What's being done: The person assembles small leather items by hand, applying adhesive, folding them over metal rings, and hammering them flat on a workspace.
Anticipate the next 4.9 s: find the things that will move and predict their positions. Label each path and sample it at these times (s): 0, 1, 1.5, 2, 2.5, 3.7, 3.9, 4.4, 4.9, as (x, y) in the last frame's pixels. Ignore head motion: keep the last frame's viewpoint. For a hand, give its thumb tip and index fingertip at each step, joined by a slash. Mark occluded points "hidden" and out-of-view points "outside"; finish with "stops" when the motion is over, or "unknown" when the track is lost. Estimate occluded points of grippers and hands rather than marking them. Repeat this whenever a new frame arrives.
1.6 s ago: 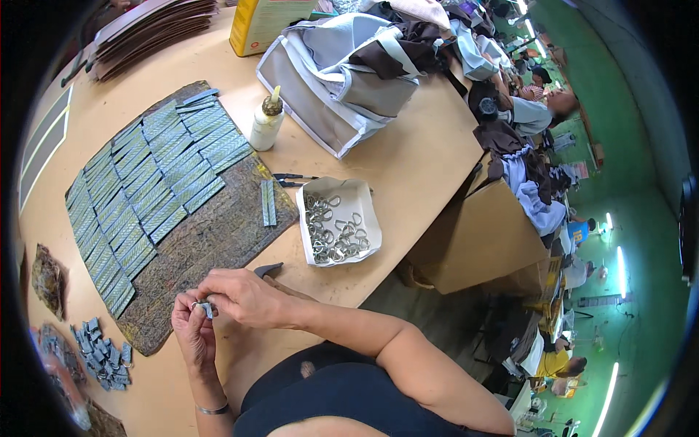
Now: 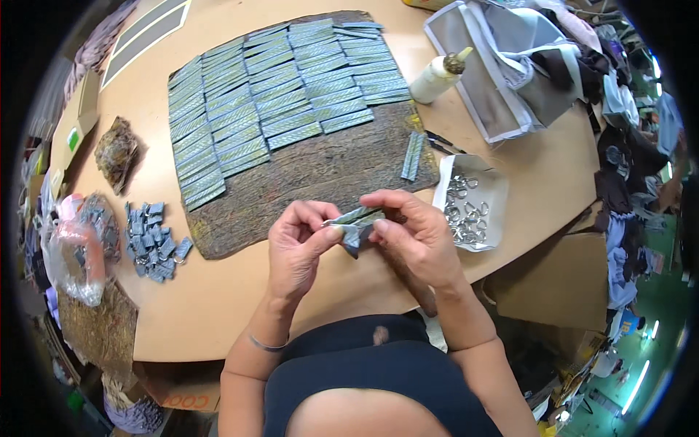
blue leather strip with metal ring: (355, 221) (346, 227) (349, 225) (348, 225) (348, 222) (349, 238) (351, 240) (354, 243) (347, 242)
left hand: (336, 230)/(318, 228) (330, 230)/(307, 212) (335, 230)/(306, 211) (340, 228)/(332, 215) (339, 226)/(331, 216) (340, 239)/(337, 232) (340, 240)/(336, 233) (346, 240)/(341, 236) (339, 240)/(334, 235)
right hand: (379, 226)/(366, 200) (366, 235)/(359, 209) (352, 240)/(355, 205) (350, 234)/(349, 205) (351, 224)/(350, 195) (361, 228)/(352, 228) (361, 227)/(354, 231) (355, 234)/(359, 232) (352, 235)/(356, 241)

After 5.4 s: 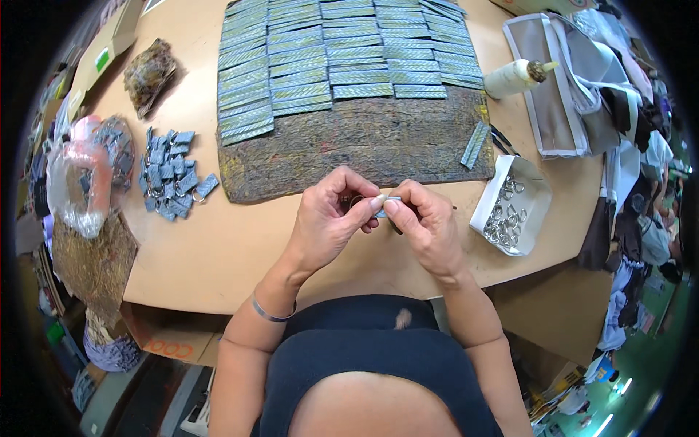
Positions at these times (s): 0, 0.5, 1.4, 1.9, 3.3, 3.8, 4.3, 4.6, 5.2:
blue leather strip with metal ring: (384, 204) (346, 224) (335, 220) (333, 220) hidden hidden hidden hidden hidden
hammer with wooden handle: hidden (431, 232) (381, 249) (361, 240) (413, 252) stops
blue patterned leather strip: (475, 144) (475, 144) (475, 144) (475, 144) (475, 144) (439, 150) stops
small metal ring: hidden hidden hidden hidden hidden hidden (512, 193) (476, 193) (350, 199)
left hand: (376, 202)/(372, 193) (333, 234)/(336, 220) (328, 234)/(325, 227) (325, 233)/(326, 224) (179, 167)/(165, 148) (175, 172)/(161, 154) (177, 171)/(170, 155) (336, 200)/(344, 181) (353, 208)/(352, 206)
right hand: (385, 206)/(387, 210) (427, 247)/(442, 227) (396, 256)/(374, 235) (386, 243)/(367, 220) (456, 207)/(454, 191) (436, 171)/(445, 148) (506, 201)/(512, 191) (471, 200)/(463, 183) (462, 168)/(463, 157)

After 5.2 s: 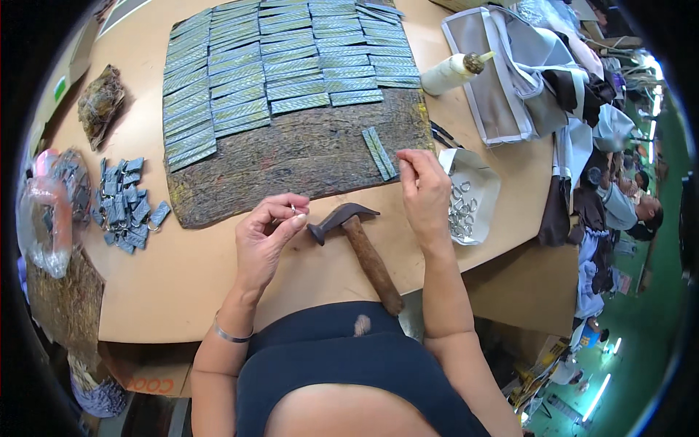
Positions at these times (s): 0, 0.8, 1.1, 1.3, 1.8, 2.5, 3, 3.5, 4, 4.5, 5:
blue patterned leather strip: (379, 153) (323, 195) (336, 205) (324, 223) (313, 231) (315, 233) (315, 226) (314, 215) stops
small metal ring: (296, 210) (286, 212) (299, 216) (298, 217) (307, 225) (313, 226) (296, 225) (298, 216) stops
left hand: (300, 218)/(299, 217) (273, 205)/(283, 207) (284, 209)/(294, 214) (287, 211)/(298, 216) (290, 216)/(299, 221) (307, 225)/(308, 225) (299, 230)/(293, 227) (309, 221)/(292, 220) (301, 216)/(285, 217) (306, 215)/(275, 198) (306, 213)/(271, 206)
right hand: (403, 166)/(403, 154) (340, 206)/(321, 183) (345, 215)/(336, 192) (338, 228)/(326, 212) (323, 236)/(312, 209) (318, 237)/(310, 210) (318, 228)/(318, 203) (322, 229)/(332, 222) (341, 211)/(337, 191) unknown

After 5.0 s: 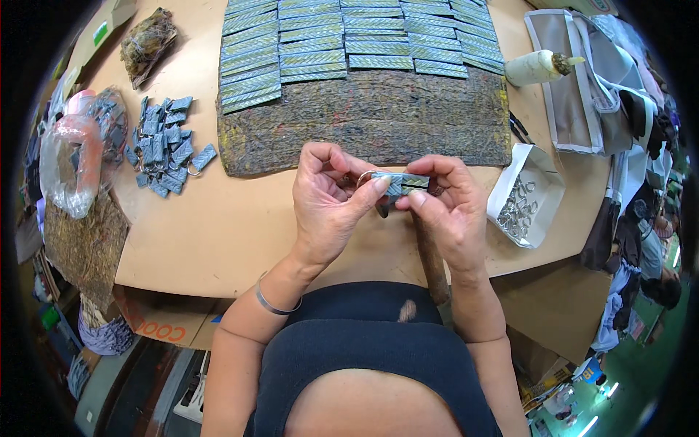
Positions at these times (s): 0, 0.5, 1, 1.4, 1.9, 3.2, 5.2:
blue patterned leather strip: (399, 184) (387, 178) (389, 173) (383, 172) (391, 175) (383, 182) (350, 198)
small metal ring: (365, 179) (356, 177) (355, 178) (354, 179) (353, 180) (350, 187) hidden
left hand: (381, 179)/(342, 164) (364, 180)/(346, 162) (355, 182)/(356, 169) (357, 178)/(357, 165) (373, 178)/(367, 169) (370, 183)/(363, 173) (351, 214)/(348, 193)
right hand: (412, 190)/(415, 161) (391, 184)/(391, 146) (384, 177)/(392, 135) (397, 170)/(392, 144) (395, 177)/(392, 158) (397, 179)/(386, 174) (396, 218)/(411, 199)

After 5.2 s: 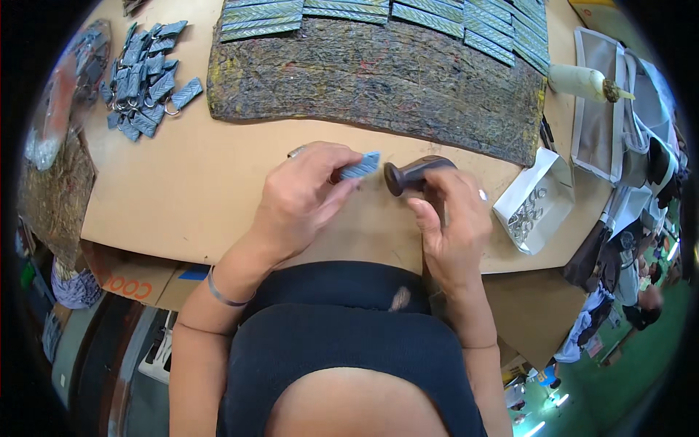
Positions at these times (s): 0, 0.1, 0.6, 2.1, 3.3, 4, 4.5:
hammer with wooden handle: (433, 208) (436, 211) (475, 214) (393, 210) (417, 281) stops
blue patterned leather strip: (359, 166) (355, 158) (349, 157) (340, 155) hidden hidden hidden
small metal ring: hidden hidden hidden hidden hidden (541, 193) (504, 170)
left hand: (356, 185)/(359, 160) (340, 172)/(345, 150) (332, 173)/(330, 163) (322, 166)/(328, 157) (149, 64)/(125, 47) (271, 101)/(279, 69) (395, 170)/(421, 142)
right hand: (408, 200)/(429, 181) (423, 221)/(451, 201) (440, 236)/(469, 210) (412, 216)/(392, 179) (475, 188)/(483, 170) (543, 200)/(548, 190) (516, 173)/(522, 168)

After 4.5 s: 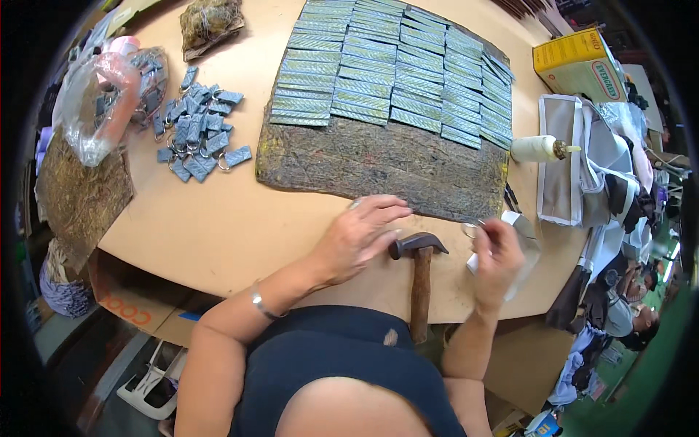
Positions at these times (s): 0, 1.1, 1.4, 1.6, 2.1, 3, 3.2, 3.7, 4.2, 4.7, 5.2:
blue patterned leather strip: (299, 120) (299, 120) (294, 127) (294, 133) (314, 141) (339, 210) (346, 215) (353, 211) (358, 211) (364, 213) (372, 205)
small metal ring: (471, 229) (341, 215) (293, 199) (289, 191) (292, 186) (337, 208) (346, 211) (349, 207) (355, 204) (344, 209) (342, 196)
left hand: (388, 233)/(406, 213) (338, 215)/(346, 205) (288, 199)/(294, 180) (284, 192)/(287, 176) (285, 185)/(288, 171) (329, 202)/(335, 200) (335, 204)/(344, 203) (339, 197)/(342, 201) (348, 206)/(348, 201) (347, 220)/(337, 207) (358, 200)/(348, 183)
right hand: (480, 231)/(485, 226) (371, 161)/(365, 145) (318, 155)/(309, 144) (311, 153)/(311, 133) (332, 158)/(321, 136) (350, 214)/(349, 199) (358, 215)/(357, 200) (362, 214)/(362, 196) (358, 217)/(367, 191) (374, 214)/(376, 195) (390, 216)/(394, 192)

